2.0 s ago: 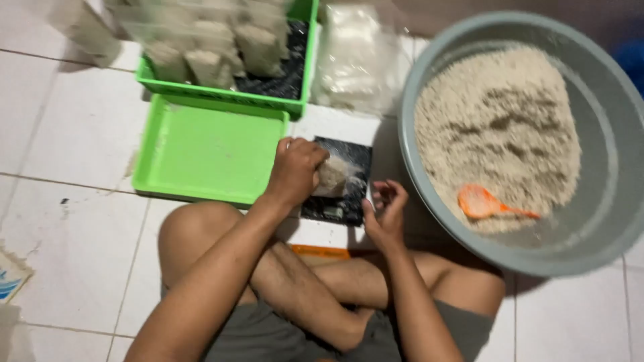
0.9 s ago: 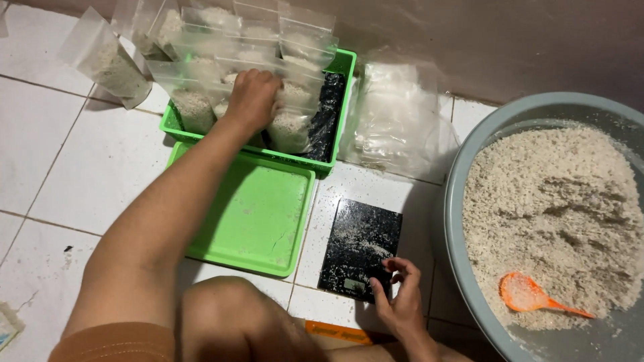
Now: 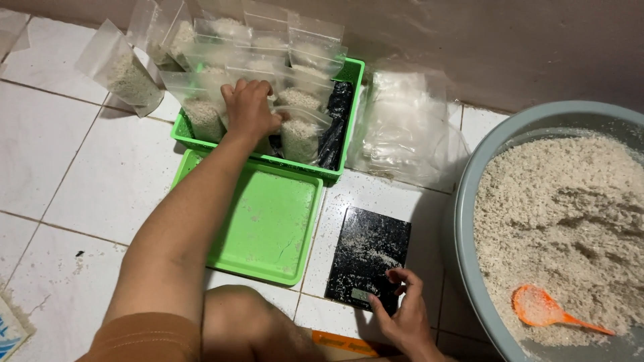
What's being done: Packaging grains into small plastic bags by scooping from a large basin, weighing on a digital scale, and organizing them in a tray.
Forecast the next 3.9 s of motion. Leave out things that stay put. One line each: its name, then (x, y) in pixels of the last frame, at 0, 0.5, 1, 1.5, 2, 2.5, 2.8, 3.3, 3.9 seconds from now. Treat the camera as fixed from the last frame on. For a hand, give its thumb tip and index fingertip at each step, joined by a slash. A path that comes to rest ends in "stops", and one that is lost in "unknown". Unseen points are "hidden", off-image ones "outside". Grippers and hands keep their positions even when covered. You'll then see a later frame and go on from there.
clear plastic zip bag: hidden hidden hidden hidden hidden hidden (387, 143) (402, 224) (384, 313)
left hand: (289, 118)/(270, 96) (298, 112)/(287, 83) (295, 114)/(298, 94) (296, 131)/(315, 114) (385, 172)/(390, 152) (410, 157)/(400, 129) (403, 154)/(397, 153) (389, 220)/(399, 210) (388, 343)/(348, 269)
right hand: (371, 298)/(396, 271) (370, 301)/(396, 272) (369, 304)/(394, 272) (368, 301)/(395, 270) (369, 300)/(390, 269) (364, 295)/(383, 264) (363, 296)/(382, 265) (391, 286)/(421, 259) (427, 327)/(417, 315)

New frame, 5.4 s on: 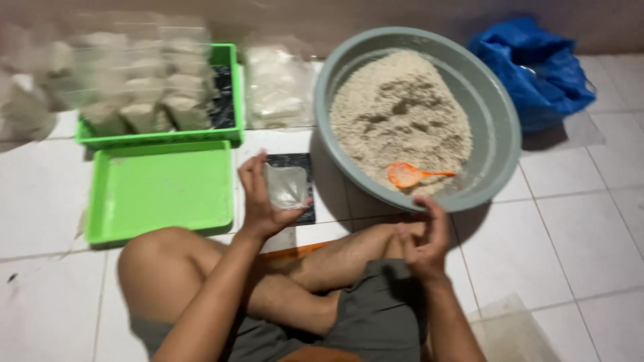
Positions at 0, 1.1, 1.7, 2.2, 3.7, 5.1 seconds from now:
clear plastic zip bag: (286, 187) (365, 145) (370, 147) (406, 137) (386, 143) (378, 135)
orange plastic scoop: (409, 175) (393, 184) (391, 171) (468, 119) (411, 174) (410, 161)
left hand: (313, 203)/(267, 154) (378, 171)/(360, 114) (381, 174)/(365, 111) (405, 163)/(391, 97) (390, 173)/(373, 110) (393, 162)/(355, 106)
right hand: (393, 225)/(421, 197) (410, 185)/(409, 185) (404, 176)/(404, 182) (495, 137)/(490, 142) (424, 178)/(424, 185) (428, 177)/(424, 179)

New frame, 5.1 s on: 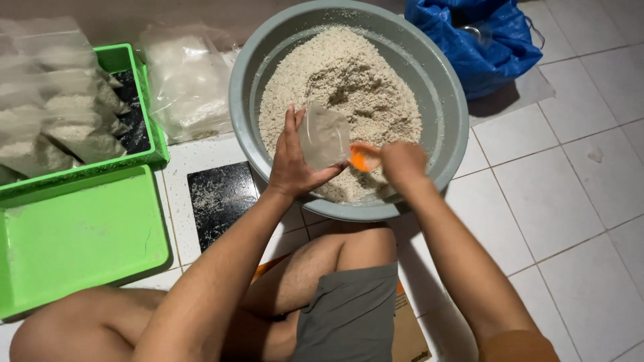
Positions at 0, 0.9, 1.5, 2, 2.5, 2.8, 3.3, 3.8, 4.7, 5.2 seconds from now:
orange plastic scoop: (365, 158) (388, 123) (348, 129) (380, 155) (365, 180) (382, 154) (357, 129) (392, 119) (367, 171) (370, 117)
right hand: (388, 170)/(384, 173) (426, 148)/(418, 143) (381, 151)/(383, 144) (396, 157)/(396, 158) (382, 175)/(385, 175) (416, 164)/(412, 164) (388, 152)/(387, 148) (427, 150)/(427, 145) (397, 171)/(398, 178) (408, 150)/(404, 137)

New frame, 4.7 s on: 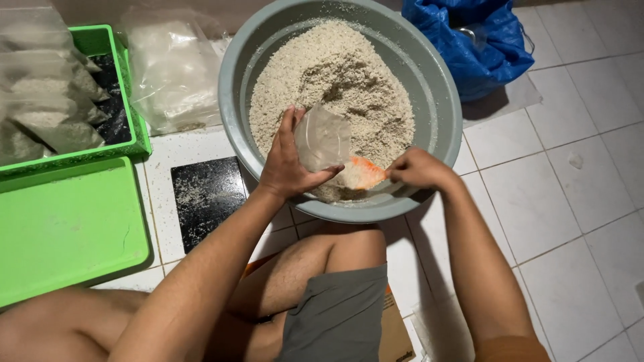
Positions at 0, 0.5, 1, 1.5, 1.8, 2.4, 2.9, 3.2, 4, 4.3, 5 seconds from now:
clear plastic zip bag: (322, 140) (326, 139) (324, 139) (323, 137) (322, 138) (320, 138) (322, 137) (321, 136) (322, 137) (319, 138) (313, 130)
orange plastic scoop: (362, 174) (373, 121) (395, 118) (351, 177) (371, 157) (347, 128) (388, 134) (349, 181) (401, 132) (348, 126) (344, 162)
left hand: (340, 168)/(293, 106) (342, 166)/(293, 104) (341, 167)/(291, 106) (339, 165)/(290, 105) (339, 166)/(289, 105) (340, 165)/(288, 104) (340, 163)/(286, 103) (339, 163)/(286, 102) (342, 164)/(287, 102) (340, 163)/(286, 105) (337, 151)/(277, 103)
right hand: (393, 175)/(393, 181) (411, 158)/(406, 144) (431, 149)/(431, 141) (369, 176)/(368, 176) (395, 169)/(392, 166) (378, 159)/(378, 156) (415, 146)/(419, 148) (362, 182)/(364, 180) (443, 164)/(442, 153) (378, 162)/(381, 153) (367, 168)/(366, 169)

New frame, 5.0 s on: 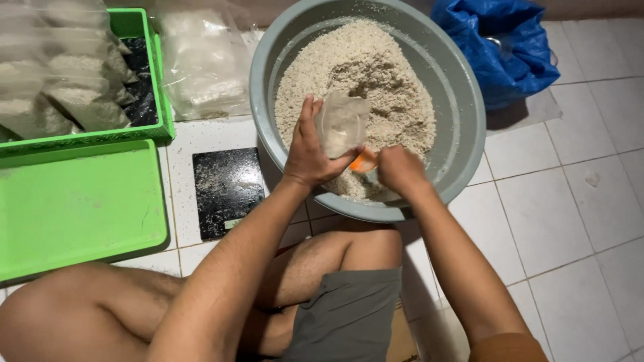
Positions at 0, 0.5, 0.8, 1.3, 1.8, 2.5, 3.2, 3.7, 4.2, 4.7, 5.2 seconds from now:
orange plastic scoop: (363, 160) (385, 148) (419, 118) (411, 109) (372, 162) (411, 114) (420, 120) (366, 183) (419, 131) (374, 122) (398, 149)
right hand: (386, 168)/(385, 168) (411, 169)/(409, 164) (462, 158)/(461, 140) (445, 146)/(445, 139) (384, 169)/(385, 170) (454, 153)/(451, 133) (450, 150)/(450, 147) (388, 183)/(390, 184) (459, 159)/(456, 151) (401, 155)/(407, 148) (421, 159)/(428, 161)

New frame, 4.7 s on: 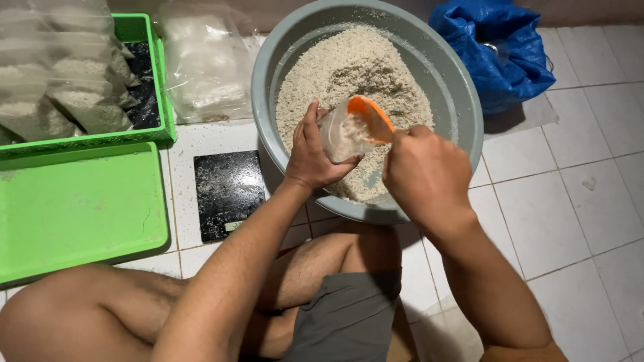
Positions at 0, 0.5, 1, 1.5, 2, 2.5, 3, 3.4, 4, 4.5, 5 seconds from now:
clear plastic zip bag: (345, 134) (344, 131) (342, 129) (343, 131) (343, 131) (344, 135) (367, 156) (379, 151) (392, 162) (369, 166) (387, 153)
orange plastic scoop: (370, 121) (396, 150) (373, 181) (408, 107) (425, 112) (381, 192) stops
left hand: (361, 156)/(316, 102) (360, 154)/(314, 100) (359, 151)/(312, 98) (359, 156)/(313, 96) (361, 153)/(317, 101) (356, 157)/(324, 105) (330, 144)/(325, 124) (345, 144)/(344, 130) (367, 136)/(368, 129) (332, 143)/(339, 140) (340, 137)/(345, 131)
right hand: (397, 153)/(403, 147) (419, 159)/(425, 161) (403, 182)/(405, 183) (451, 146)/(448, 126) (448, 147)/(447, 156) (350, 154)/(358, 138) (397, 141)/(400, 146) (418, 146)/(420, 152) (453, 157)/(454, 160) (415, 166)/(419, 167) (444, 150)/(448, 157)

